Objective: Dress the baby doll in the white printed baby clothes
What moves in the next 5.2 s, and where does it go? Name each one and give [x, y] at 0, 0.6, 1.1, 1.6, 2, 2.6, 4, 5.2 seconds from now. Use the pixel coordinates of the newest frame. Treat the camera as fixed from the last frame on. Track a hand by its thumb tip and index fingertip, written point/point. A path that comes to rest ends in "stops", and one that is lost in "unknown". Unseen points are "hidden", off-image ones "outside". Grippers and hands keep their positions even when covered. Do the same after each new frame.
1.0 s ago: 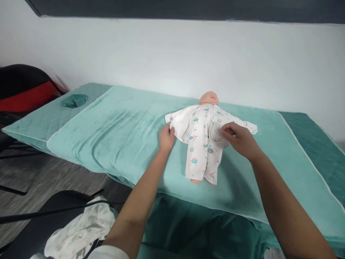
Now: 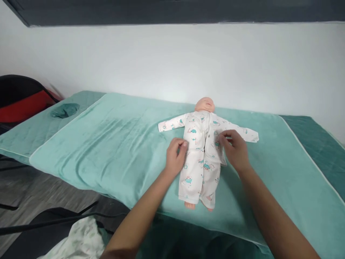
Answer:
left hand: [186, 141]/[188, 145] [201, 110]/[205, 110] [202, 109]/[202, 111] [202, 110]/[203, 112] [205, 111]/[204, 110] [198, 116]/[204, 115] [203, 120]/[202, 122] [208, 125]/[204, 123]
right hand: [221, 134]/[220, 136] [209, 115]/[209, 119] [207, 110]/[204, 112] [204, 113]/[204, 112] [203, 115]/[203, 114] [208, 118]/[206, 119] [209, 122]/[210, 126] [201, 131]/[204, 126]

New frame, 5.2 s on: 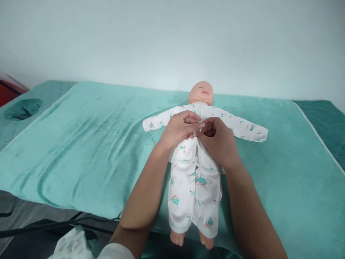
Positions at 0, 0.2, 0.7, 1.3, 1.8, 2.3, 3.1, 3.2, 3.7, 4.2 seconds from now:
left hand: [208, 126]/[201, 121] [204, 126]/[200, 121] [196, 143]/[194, 140] [203, 140]/[198, 139] [202, 142]/[199, 140] [199, 143]/[196, 143] [203, 140]/[198, 141] [203, 140]/[197, 140] [204, 142]/[196, 142] [197, 143]/[196, 142]
right hand: [198, 132]/[202, 125] [198, 134]/[199, 123] [203, 147]/[207, 147] [205, 141]/[206, 144] [202, 139]/[203, 143] [194, 151]/[203, 149] [201, 138]/[205, 151] [201, 138]/[203, 151] [200, 135]/[201, 145] [202, 133]/[202, 142]

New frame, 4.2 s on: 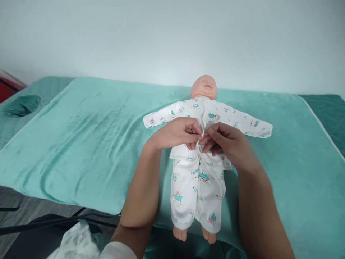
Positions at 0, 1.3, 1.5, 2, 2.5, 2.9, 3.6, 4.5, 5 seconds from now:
left hand: [200, 140]/[199, 138] [191, 106]/[197, 103] [204, 115]/[213, 108] [205, 108]/[209, 103] [201, 109]/[207, 102] [189, 115]/[194, 107] [146, 134]/[145, 122] [177, 217]/[179, 214] [103, 231]/[103, 218]
right hand: [206, 129]/[206, 138] [215, 124]/[214, 117] [204, 128]/[205, 111] [203, 122]/[204, 106] [205, 114]/[204, 106] [223, 114]/[221, 107] [250, 159]/[258, 146] outside/[232, 250] [253, 220]/[249, 200]

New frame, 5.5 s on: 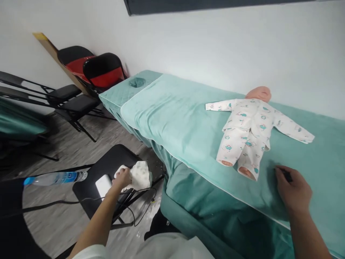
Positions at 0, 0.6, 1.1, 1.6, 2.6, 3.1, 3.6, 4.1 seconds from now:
crumpled cream bear-print baby garment: [135, 176] [162, 156] [229, 145] outside [326, 175] stops
left hand: [130, 181]/[131, 171] [160, 163]/[153, 154] [241, 161]/[232, 138] [219, 142]/[217, 138] [252, 100]/[253, 101] [243, 99]/[234, 109] [237, 99]/[234, 103] [256, 95]/[260, 96]
right hand: [277, 172]/[277, 169] [253, 183]/[252, 176] [237, 157]/[249, 137] [339, 176]/outside [271, 104]/[266, 104] [271, 113]/[266, 124] [283, 114]/[281, 119] [278, 112]/[274, 111]

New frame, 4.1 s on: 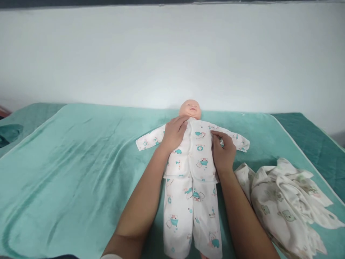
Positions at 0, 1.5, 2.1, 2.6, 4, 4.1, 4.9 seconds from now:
left hand: [186, 123]/[192, 119] [188, 124]/[194, 122] [187, 124]/[195, 122] [188, 126]/[196, 126] [189, 139]/[193, 138] [189, 140]/[193, 139] [186, 140]/[197, 139]
right hand: [216, 137]/[212, 134] [197, 131]/[192, 126] [193, 134]/[189, 127] [194, 133]/[194, 121] [198, 141]/[194, 143] [198, 141]/[194, 144] [195, 142]/[198, 142]

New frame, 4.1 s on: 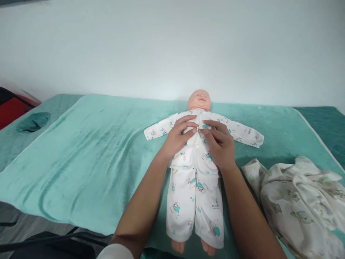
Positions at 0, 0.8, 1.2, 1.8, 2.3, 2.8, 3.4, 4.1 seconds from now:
left hand: [196, 130]/[199, 129] [193, 130]/[204, 130] [194, 129]/[201, 126] [192, 129]/[203, 129] [192, 130]/[203, 131] [193, 143]/[195, 146] [196, 146]/[194, 149] [193, 146]/[193, 149]
right hand: [205, 131]/[200, 134] [201, 133]/[205, 132] [202, 130]/[206, 130] [205, 130]/[205, 121] [207, 129]/[207, 124] [201, 140]/[202, 145] [200, 144]/[199, 145] [200, 146]/[200, 147]

